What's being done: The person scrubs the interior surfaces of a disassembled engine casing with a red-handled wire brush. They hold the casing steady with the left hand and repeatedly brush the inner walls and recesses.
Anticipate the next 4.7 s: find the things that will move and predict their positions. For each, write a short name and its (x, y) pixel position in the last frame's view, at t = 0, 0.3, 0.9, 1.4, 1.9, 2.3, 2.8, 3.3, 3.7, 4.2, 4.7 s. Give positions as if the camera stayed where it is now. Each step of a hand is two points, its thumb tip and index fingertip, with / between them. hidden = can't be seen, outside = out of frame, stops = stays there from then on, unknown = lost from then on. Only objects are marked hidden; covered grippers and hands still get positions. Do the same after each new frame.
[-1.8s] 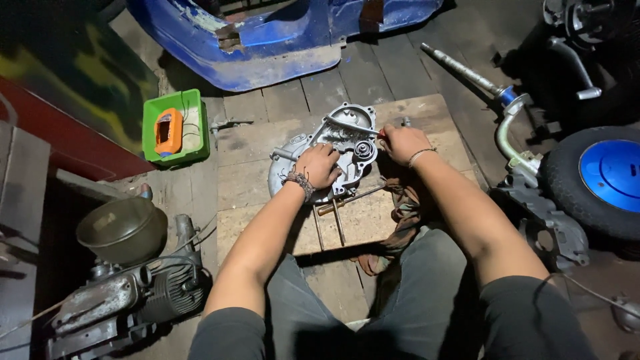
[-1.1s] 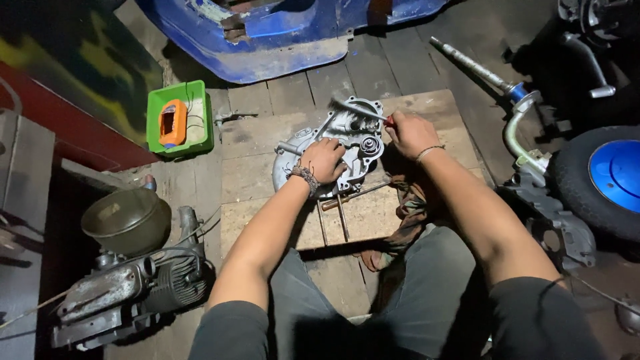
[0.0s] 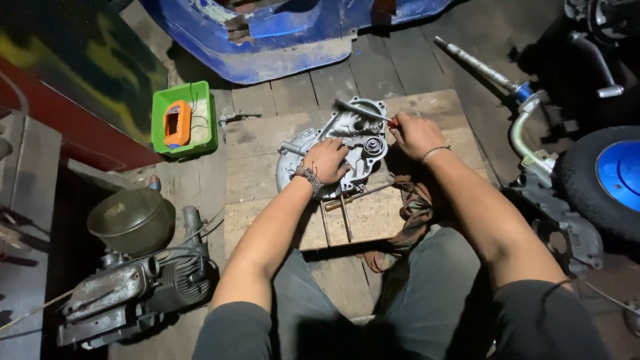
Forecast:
right hand: (391, 132)/(398, 126) (392, 141)/(398, 135) (390, 140)/(396, 136) (389, 139)/(397, 134) (387, 138)/(394, 134) (393, 136)/(393, 133) (400, 129)/(403, 128) (407, 130)/(405, 127) (394, 137)/(401, 132) (401, 129)/(403, 127) (396, 134)/(398, 129)

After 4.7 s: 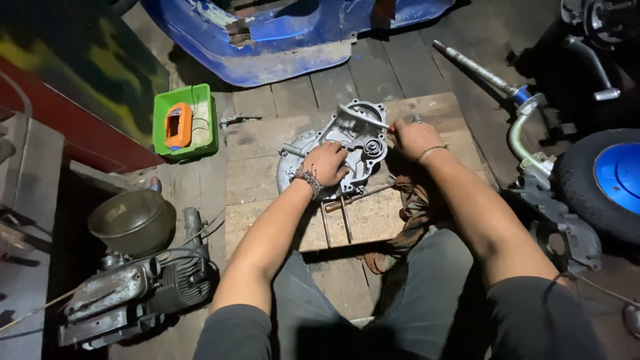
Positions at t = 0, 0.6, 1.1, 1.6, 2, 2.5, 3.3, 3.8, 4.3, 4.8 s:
red-handled wire brush: (368, 120) (373, 119) (371, 21) (373, 102) (366, 122) (367, 117) (368, 116) (360, 118) (368, 119) (358, 130)
right hand: (396, 136)/(398, 131) (394, 139)/(400, 134) (372, 55)/outside (396, 111)/(403, 119) (380, 127)/(389, 138) (380, 124)/(394, 130) (385, 127)/(396, 129) (373, 128)/(386, 132) (383, 132)/(394, 133) (374, 139)/(385, 142)

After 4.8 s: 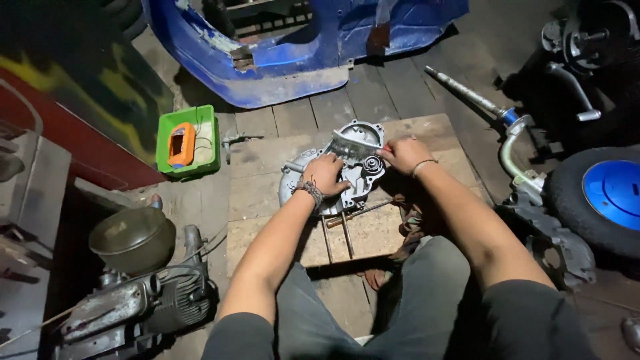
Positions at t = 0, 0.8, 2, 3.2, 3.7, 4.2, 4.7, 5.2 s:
red-handled wire brush: (362, 144) (370, 131) (373, 122) (392, 136) (388, 141) (386, 133) (373, 126) (367, 120)
left hand: (349, 184)/(338, 169) (349, 182)/(339, 167) (336, 167)/(327, 158) (328, 162)/(315, 150) (332, 168)/(326, 159) (339, 169)/(331, 157) (339, 167)/(331, 157) (335, 166)/(329, 156)
right hand: (377, 152)/(388, 155) (384, 143)/(396, 144) (391, 133)/(403, 135) (417, 140)/(435, 137) (414, 149)/(429, 141) (409, 143)/(424, 140) (394, 135)/(408, 135) (387, 128)/(400, 130)

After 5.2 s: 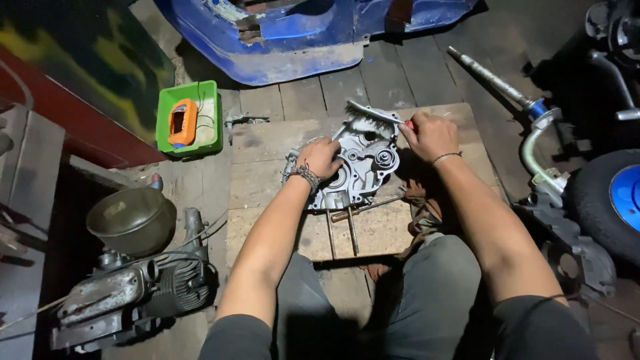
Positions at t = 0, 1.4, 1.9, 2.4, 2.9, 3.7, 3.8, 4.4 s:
right hand: (401, 127)/(416, 128) (411, 131)/(426, 132) (402, 131)/(417, 132) (407, 131)/(422, 132) (408, 133)/(424, 135) (402, 138)/(412, 139) stops

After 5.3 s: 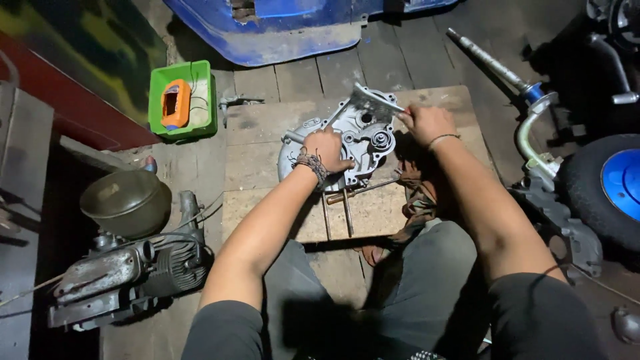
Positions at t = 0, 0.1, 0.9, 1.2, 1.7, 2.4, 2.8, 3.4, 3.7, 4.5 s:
red-handled wire brush: (382, 101) (371, 110) (379, 101) (374, 101) (367, 113) (371, 114) (379, 102) (377, 106) (375, 107) (367, 111)
right hand: (400, 116)/(409, 117) (390, 124)/(398, 126) (398, 114)/(405, 113) (393, 111)/(404, 115) (387, 123)/(396, 126) (392, 125)/(398, 127) (394, 116)/(404, 117) (395, 119)/(404, 119) (394, 120)/(402, 121) (387, 122)/(395, 122)

